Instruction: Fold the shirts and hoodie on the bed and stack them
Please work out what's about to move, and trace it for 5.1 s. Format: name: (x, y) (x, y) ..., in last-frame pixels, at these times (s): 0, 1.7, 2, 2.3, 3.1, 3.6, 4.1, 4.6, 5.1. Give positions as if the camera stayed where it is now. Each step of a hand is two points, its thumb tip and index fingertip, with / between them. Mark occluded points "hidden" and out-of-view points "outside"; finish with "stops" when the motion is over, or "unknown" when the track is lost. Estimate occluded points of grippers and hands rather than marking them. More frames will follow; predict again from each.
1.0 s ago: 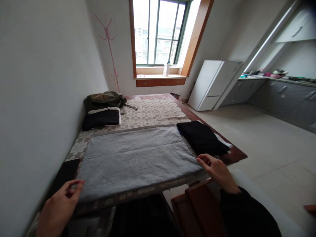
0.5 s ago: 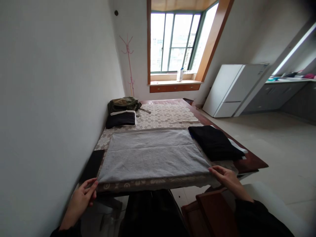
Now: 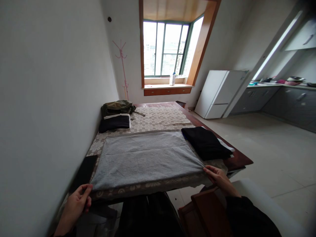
left hand: (96, 184)/(94, 189) (90, 189)/(83, 192) (92, 188)/(83, 191) (96, 189)/(88, 195) (138, 175)/(138, 163) (123, 178)/(117, 166) (121, 172)/(118, 161) (113, 173)/(110, 162) (145, 166)/(145, 155)
right hand: (203, 168)/(203, 171) (202, 167)/(205, 172) (202, 168)/(207, 172) (202, 171)/(205, 173) (146, 173)/(145, 160) (174, 166)/(174, 155) (175, 162)/(177, 152) (180, 160)/(184, 151) (148, 165)/(147, 154)

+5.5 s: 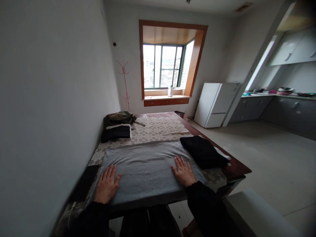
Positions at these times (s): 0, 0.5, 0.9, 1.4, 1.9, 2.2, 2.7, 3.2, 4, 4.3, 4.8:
left hand: (118, 176)/(115, 167) (148, 165)/(148, 157) (145, 154)/(146, 148) (143, 153)/(142, 147) (124, 154)/(122, 148) (119, 154)/(117, 148) (142, 153)/(141, 146) (124, 151)/(121, 146) (114, 156)/(114, 149) (120, 157)/(119, 151) (145, 154)/(146, 147)
right hand: (173, 167)/(174, 158) (147, 164)/(147, 155) (146, 154)/(146, 148) (148, 153)/(149, 146) (170, 148)/(171, 142) (171, 147)/(172, 142) (146, 152)/(146, 145) (167, 145)/(169, 140) (173, 148)/(175, 143) (170, 151)/(171, 145) (147, 154)/(146, 147)

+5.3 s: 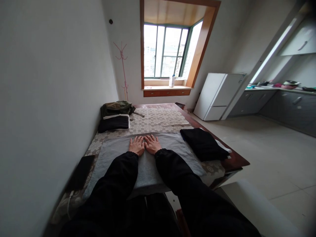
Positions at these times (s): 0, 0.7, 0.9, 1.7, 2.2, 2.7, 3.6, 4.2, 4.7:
left hand: (143, 144)/(143, 137) (138, 142)/(135, 136) (136, 142)/(133, 136) (127, 142)/(124, 136) (119, 142)/(115, 137) (121, 144)/(120, 138) (128, 169)/(127, 157) (108, 176)/(107, 164) (106, 180)/(104, 166)
right hand: (145, 143)/(144, 137) (147, 141)/(149, 134) (150, 141)/(151, 134) (159, 138)/(161, 132) (168, 137)/(170, 131) (165, 139)/(163, 132) (165, 162)/(164, 152) (180, 160)/(181, 151) (183, 162)/(184, 153)

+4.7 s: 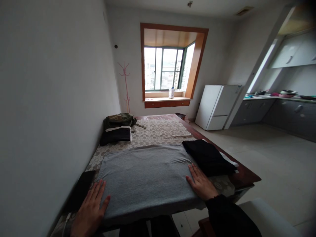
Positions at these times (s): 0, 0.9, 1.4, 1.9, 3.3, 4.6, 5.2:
gray shirt: (146, 180) (147, 178) (149, 172) (149, 170) (146, 166) stops
right hand: (187, 177)/(189, 167) (212, 196)/(205, 188) (211, 182)/(206, 179) (205, 157)/(204, 158) (183, 150)/(182, 151) stops

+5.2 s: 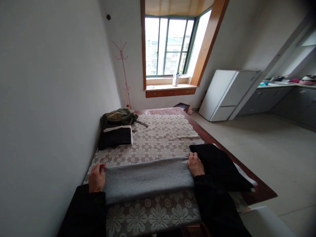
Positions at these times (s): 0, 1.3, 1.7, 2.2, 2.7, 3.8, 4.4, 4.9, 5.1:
left hand: (103, 166)/(105, 166) (111, 167)/(113, 163) (147, 173)/(147, 162) (147, 175)/(147, 163) (143, 167)/(145, 159) (100, 172)/(110, 165) (119, 180)/(118, 169) (119, 176)/(117, 166) (119, 175)/(118, 166)
right hand: (191, 158)/(189, 157) (187, 160)/(185, 154) (149, 173)/(147, 162) (149, 173)/(149, 162) unknown

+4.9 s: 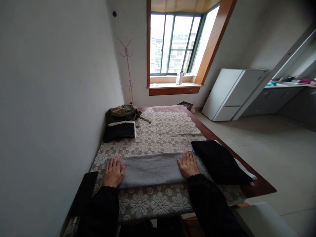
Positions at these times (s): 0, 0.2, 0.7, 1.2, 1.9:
right hand: (178, 161)/(183, 154) (179, 160)/(183, 153) (180, 159)/(184, 152) (181, 160)/(185, 152) (134, 174)/(135, 161)

